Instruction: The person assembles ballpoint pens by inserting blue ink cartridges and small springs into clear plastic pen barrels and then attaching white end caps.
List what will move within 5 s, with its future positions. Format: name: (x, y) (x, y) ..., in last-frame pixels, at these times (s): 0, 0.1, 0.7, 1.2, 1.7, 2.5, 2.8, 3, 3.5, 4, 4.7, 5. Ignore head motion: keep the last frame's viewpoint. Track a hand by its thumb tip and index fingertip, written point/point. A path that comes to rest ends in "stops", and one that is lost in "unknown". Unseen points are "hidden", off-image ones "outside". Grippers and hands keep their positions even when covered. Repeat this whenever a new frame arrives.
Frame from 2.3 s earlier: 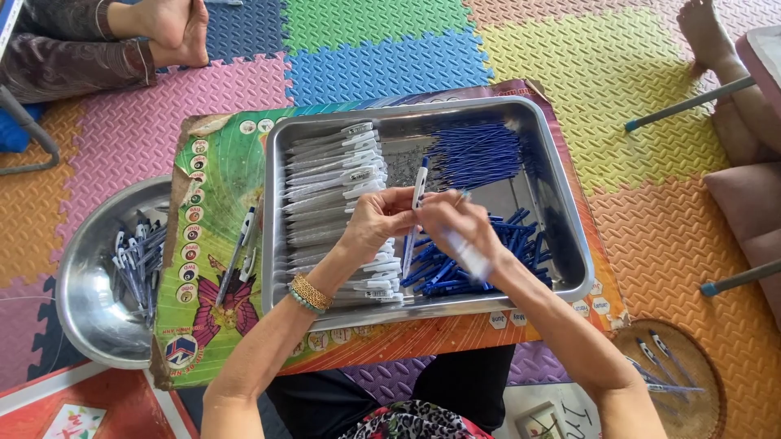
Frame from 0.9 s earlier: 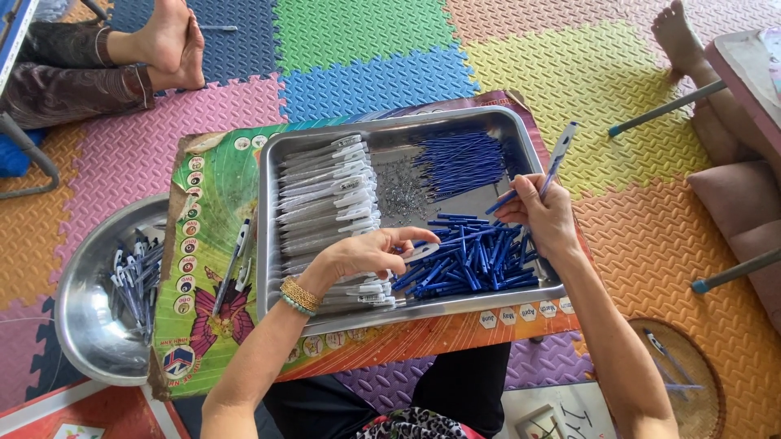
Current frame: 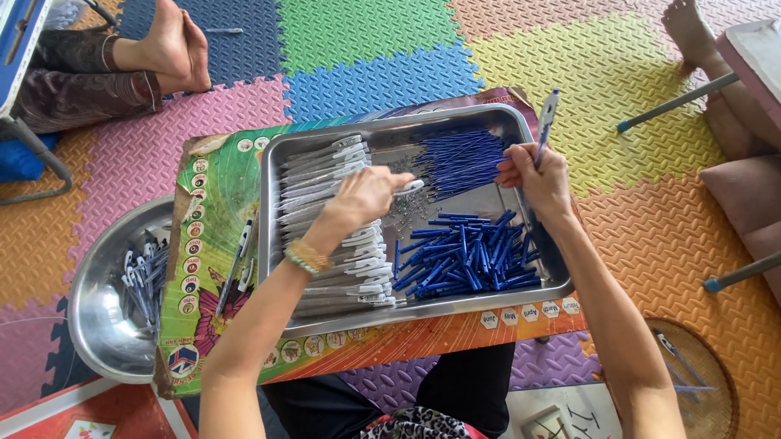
clear pen with white clip and blue button: (542, 137) (533, 135) (524, 128) (514, 139) (510, 141) (398, 191) (406, 179) (486, 156) (482, 168) (473, 169) (467, 169) (465, 176)
clear pen with white clip: (384, 194) (385, 184) (342, 163) (326, 150) (326, 150) hidden hidden hidden hidden hidden hidden hidden
clear pen with white clip: (234, 266) (234, 266) (234, 266) (237, 258) (239, 252) (380, 155) (402, 161) (388, 169) (400, 186) (399, 192) (402, 200) (405, 208)
left hand: (383, 195)/(410, 185) (388, 182)/(398, 184) (340, 164)/(353, 170) (317, 169)/(330, 155) (255, 251)/(248, 236) (365, 149)/(359, 137) (395, 167)/(392, 143) (391, 170)/(393, 157) (412, 190)/(414, 171) (419, 194)/(417, 173) (418, 205)/(425, 181) (421, 205)/(428, 191)
right hand: (517, 146)/(507, 151) (511, 143)/(502, 148) (506, 140)/(500, 139) (501, 143)/(502, 136) (499, 148)/(497, 143) (395, 209)/(397, 205) (401, 202)/(408, 216) (466, 146)/(444, 175) (425, 180)/(431, 172) (422, 181)/(425, 174) (448, 155)/(437, 149) (431, 181)/(424, 183)

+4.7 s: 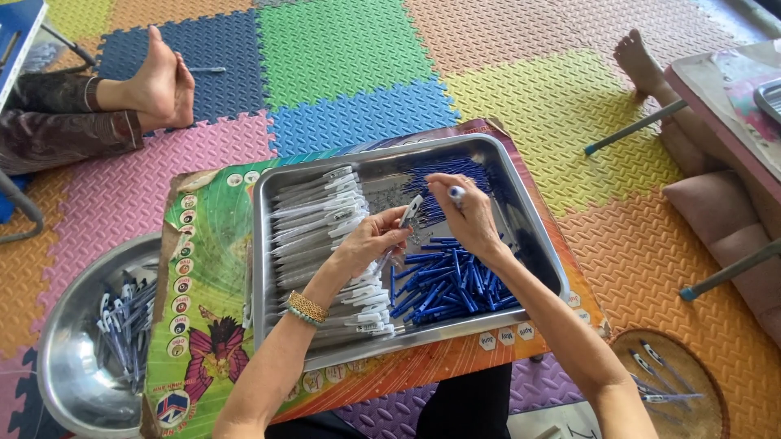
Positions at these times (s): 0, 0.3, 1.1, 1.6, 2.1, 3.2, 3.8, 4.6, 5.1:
clear pen with white clip and blue button: (456, 196) (454, 203) (474, 233) (466, 188) (483, 192) (482, 179) (490, 186) (466, 189) (474, 187)
clear pen with white clip: (400, 229) (403, 236) (388, 240) (406, 202) (374, 193) (325, 183) (311, 187) hidden hidden
left hand: (411, 233)/(415, 209) (413, 232)/(418, 219) (409, 240)/(418, 219) (427, 210)/(431, 209) (375, 190)/(386, 198) (336, 184)/(343, 173) (323, 196)/(325, 187) (204, 249)/(208, 251) (238, 79)/(239, 62)
right hand: (438, 185)/(427, 179) (422, 210)/(415, 211) (480, 246)/(483, 242) (442, 204)/(434, 212) (460, 215)/(454, 214) (474, 185)/(473, 175) (479, 187)/(474, 181) (473, 207)/(456, 179) (474, 190)/(470, 179)

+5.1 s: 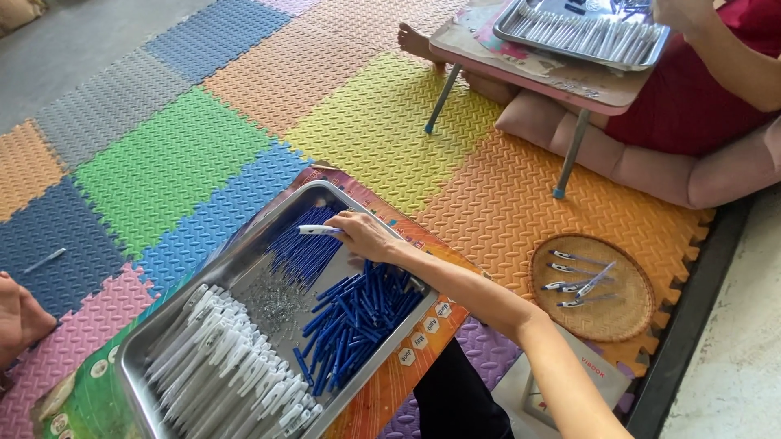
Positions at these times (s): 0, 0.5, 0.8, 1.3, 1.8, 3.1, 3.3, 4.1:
clear pen with white clip and blue button: (327, 230) (243, 316) (266, 254) (288, 238) (301, 258) (303, 244) (312, 216) (478, 39)
clear pen barrel with white clip: hidden (145, 393) (218, 346) (258, 316) (266, 318) (190, 326) hidden hidden
left hand: (9, 289)/outside (147, 393)/(49, 409) (209, 393)/(197, 355) (266, 311)/(266, 293) (268, 311)/(263, 288) (215, 333)/(205, 318) (157, 370)/(139, 347) outside/(167, 417)
right hand: (328, 234)/(320, 226) (241, 347)/(223, 342) (252, 286)/(254, 302) (261, 252)/(262, 272) (263, 299)/(264, 289) (266, 277)/(275, 280) (289, 229)/(290, 252) (459, 43)/(461, 42)

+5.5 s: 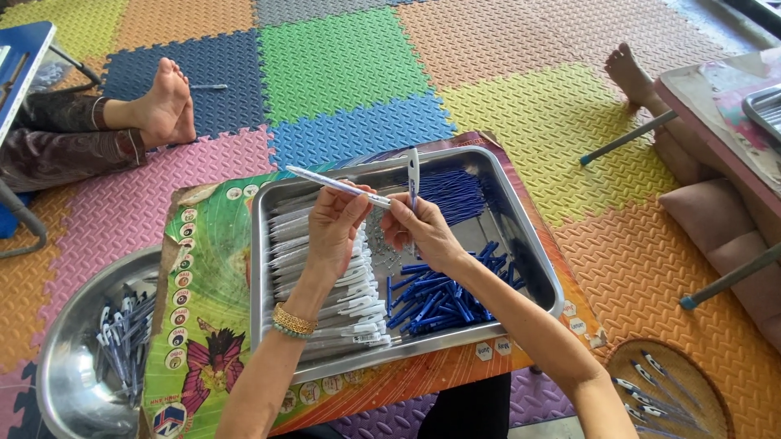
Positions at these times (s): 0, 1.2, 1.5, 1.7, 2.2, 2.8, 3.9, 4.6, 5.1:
clear pen with white clip and blue button: (414, 193) (462, 202) (457, 204) (456, 205) (430, 269) (451, 181) (445, 207) (463, 191) (479, 187)
clear pen with white clip: (342, 188) (391, 241) (392, 244) (393, 246) (390, 247) (402, 257) (405, 231) (347, 201) (377, 218)
left hand: (364, 198)/(357, 183) (397, 235)/(401, 213) (400, 238)/(402, 212) (402, 238)/(403, 212) (402, 234)/(404, 215) (409, 260)/(418, 229) (406, 230)/(417, 232) (354, 206)/(367, 204) (390, 226)/(390, 217)
right hand: (395, 203)/(382, 204) (410, 218)/(415, 212) (406, 221)/(410, 218) (407, 221)/(411, 219) (402, 239)/(400, 242) (429, 200)/(426, 212) (433, 215)/(423, 226) (452, 207)/(450, 206) (465, 199)/(464, 199)

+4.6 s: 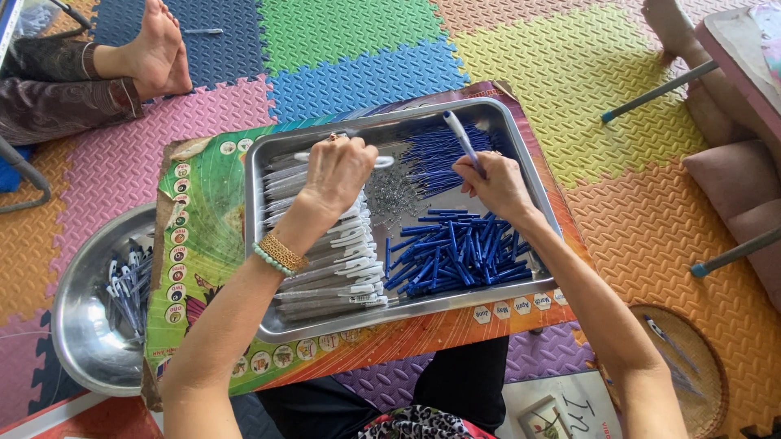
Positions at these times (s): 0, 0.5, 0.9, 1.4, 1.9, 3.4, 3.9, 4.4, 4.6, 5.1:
clear pen with white clip and blue button: (470, 150) (488, 146) (492, 143) (491, 146) (489, 144) hidden hidden hidden (572, 148) (575, 122)
clear pen with white clip: (344, 159) (378, 178) (306, 150) (313, 150) (313, 150) hidden hidden hidden hidden hidden
thin blue ink refill: hidden (491, 195) (464, 205) stops
left hand: (352, 165)/(366, 163) (391, 186)/(391, 177) (340, 142)/(329, 139) (324, 157)/(325, 146) (309, 157)/(312, 144) (189, 265)/(158, 232) (220, 297)/(191, 273) (186, 299)/(187, 299) (179, 298)/(176, 302) (146, 301)/(116, 292)
right hand: (457, 167)/(455, 166) (472, 159)/(471, 159) (474, 153)/(471, 147) (476, 155)/(472, 153) (474, 157)/(471, 154) unknown

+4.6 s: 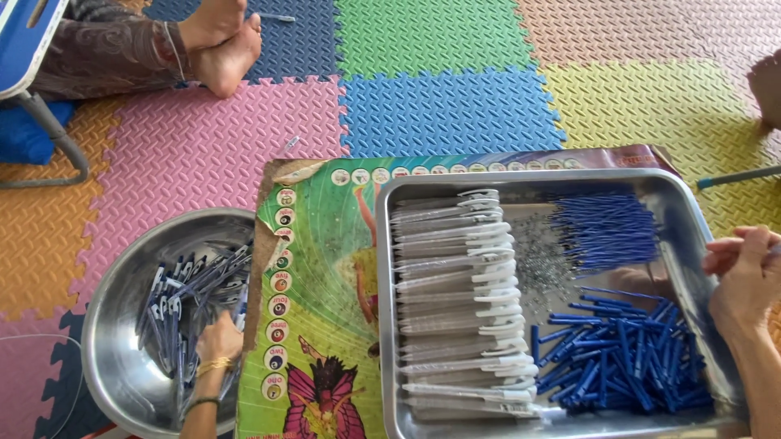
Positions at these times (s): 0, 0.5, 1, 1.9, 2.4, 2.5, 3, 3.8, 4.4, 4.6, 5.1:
clear pen with white clip and blue button: (769, 250) outside (773, 237) (780, 219) (773, 231) (774, 231) (637, 328) (731, 272) (718, 298) stops
bunch of blue and white pens: (174, 320) (187, 324) (199, 385) (458, 407) outside stops
clear pen with white clip and blue button: hidden hidden hidden hidden hidden (347, 295) (555, 321) (592, 299) (591, 310) (590, 310) (583, 312)
left hand: (237, 325)/(233, 329) (213, 335)/(178, 318) (221, 347)/(214, 336) (359, 325)/(341, 292) (355, 325)/(339, 309) (359, 327)/(343, 311) (547, 302)/(545, 263) (601, 289)/(601, 248) (599, 312)/(602, 268) (600, 314)/(604, 269) (599, 313)/(596, 274)
right hand: (765, 229)/(740, 235) (769, 224)/(745, 232) (757, 217)/(734, 226) (733, 226)/(714, 237) (748, 235)/(717, 240) (749, 236)/(718, 240) (625, 356)/(599, 356) (716, 270)/(652, 294) (622, 301)/(629, 291) (624, 300)/(629, 290) (618, 299)/(624, 295)

